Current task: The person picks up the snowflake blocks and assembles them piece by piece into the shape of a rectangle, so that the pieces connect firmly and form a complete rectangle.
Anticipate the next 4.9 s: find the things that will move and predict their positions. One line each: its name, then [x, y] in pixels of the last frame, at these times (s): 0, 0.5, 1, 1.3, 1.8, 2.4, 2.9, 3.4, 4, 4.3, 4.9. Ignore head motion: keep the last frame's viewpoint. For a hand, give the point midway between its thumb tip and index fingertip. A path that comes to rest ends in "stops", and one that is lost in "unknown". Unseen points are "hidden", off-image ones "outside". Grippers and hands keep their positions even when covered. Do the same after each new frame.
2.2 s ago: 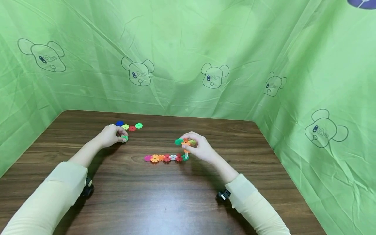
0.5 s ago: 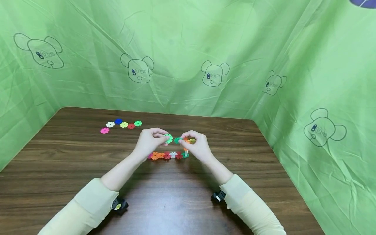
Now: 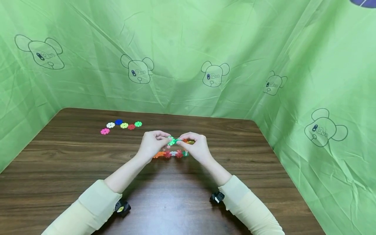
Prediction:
pink snowflake block: [105, 131] [105, 131] [105, 131] [105, 131] [105, 131] [105, 131] [105, 131] [106, 131] [108, 133] [113, 131] [131, 132]
left hand: [170, 139] [170, 140] [170, 140] [163, 136] [140, 132] [110, 129] [100, 132] [104, 130] [107, 132] [112, 129] [130, 131]

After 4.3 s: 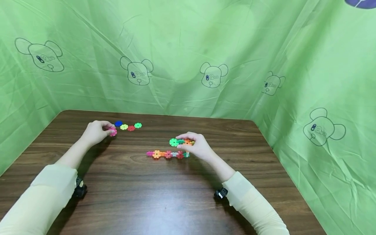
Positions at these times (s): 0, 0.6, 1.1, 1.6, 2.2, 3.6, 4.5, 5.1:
pink snowflake block: [112, 132] [130, 132] [147, 133] [161, 140] [166, 141] [168, 140] stops
left hand: [111, 130] [130, 132] [147, 133] [160, 141] [165, 142] [165, 141] [141, 126] [138, 128]

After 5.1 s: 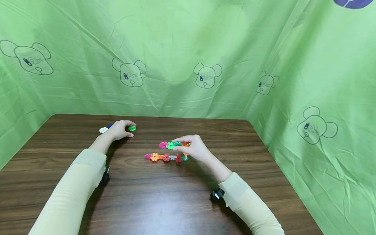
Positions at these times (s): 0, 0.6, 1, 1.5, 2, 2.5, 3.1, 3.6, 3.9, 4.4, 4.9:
light green snowflake block: [132, 128] [129, 133] [129, 132] [133, 130] [146, 135] [152, 140] [154, 141] [155, 142] [155, 143] [158, 144] [159, 144]
left hand: [132, 130] [129, 134] [130, 132] [134, 129] [145, 136] [151, 139] [153, 138] [155, 140] [155, 140] [158, 140] [159, 140]

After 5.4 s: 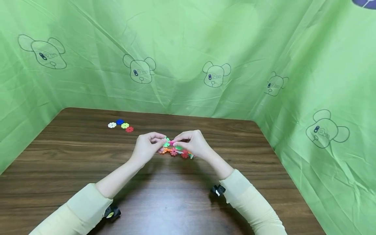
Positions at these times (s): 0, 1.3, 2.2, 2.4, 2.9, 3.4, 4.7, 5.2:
multicolored snowflake block assembly: [182, 153] [188, 157] stops
light green snowflake block: [179, 148] [187, 144] [187, 141] [187, 141] hidden hidden hidden hidden
pink snowflake block: [173, 143] [181, 140] [181, 139] [181, 139] [182, 138] stops
light green snowflake block: [166, 142] [173, 139] [174, 139] stops
yellow snowflake block: [125, 125] [125, 125] [125, 130] [126, 134] [127, 135] [122, 135] [142, 133] [160, 135]
left hand: [165, 139] [131, 129] [127, 131] [129, 133] [127, 134] [122, 135] [142, 132] [158, 133]
right hand: [171, 144] [180, 142] [181, 139] [180, 139] [180, 138] [178, 137] stops

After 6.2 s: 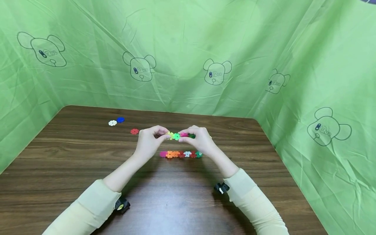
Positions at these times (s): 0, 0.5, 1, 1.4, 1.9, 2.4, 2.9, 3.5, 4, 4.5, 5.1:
multicolored snowflake block assembly: [190, 154] [190, 154] [189, 159] [184, 167] [173, 167] [171, 170] [170, 173] [164, 167] [161, 165] stops
light green snowflake block: hidden hidden hidden hidden [192, 151] [192, 154] [192, 158] [189, 154] [186, 154] stops
pink snowflake block: [184, 134] [183, 135] [185, 135] [190, 139] [189, 146] [189, 149] [189, 152] [187, 148] [184, 148] stops
light green snowflake block: [176, 136] [176, 137] [180, 131] [186, 136] [188, 140] [188, 144] [188, 146] [188, 143] [185, 142] stops
yellow snowflake block: [171, 136] [171, 135] [174, 129] [182, 131] [186, 135] [186, 138] [186, 140] [187, 137] [184, 136] stops
red snowflake block: [135, 131] [135, 131] [135, 131] [135, 131] [135, 131] [135, 132] [134, 134] [148, 132] [163, 132] [173, 134] [178, 137]
left hand: [168, 134] [169, 135] [151, 127] [138, 129] [132, 130] [133, 132] [132, 136] [145, 132] [160, 133] [170, 135] [176, 138]
right hand: [177, 138] [176, 138] [180, 133] [186, 137] [188, 143] [188, 144] [187, 143] [187, 140] [185, 140] [184, 136] [183, 136]

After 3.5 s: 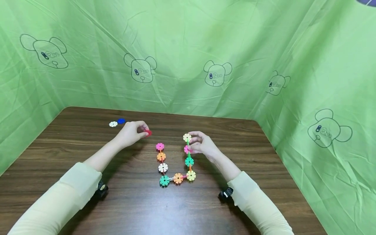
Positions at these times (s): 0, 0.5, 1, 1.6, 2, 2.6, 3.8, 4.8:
multicolored snowflake block assembly: [164, 168] [161, 166] [161, 165] [160, 167] [158, 169] [157, 168] [155, 168] [155, 164]
light green snowflake block: [189, 155] [186, 155] [185, 155] [184, 156] [184, 158] stops
red snowflake block: [148, 133] [164, 133] [173, 135] [179, 138] [178, 139] [177, 140] stops
left hand: [146, 133] [160, 134] [171, 136] [176, 139] [177, 140] [177, 141] [177, 141] [173, 138]

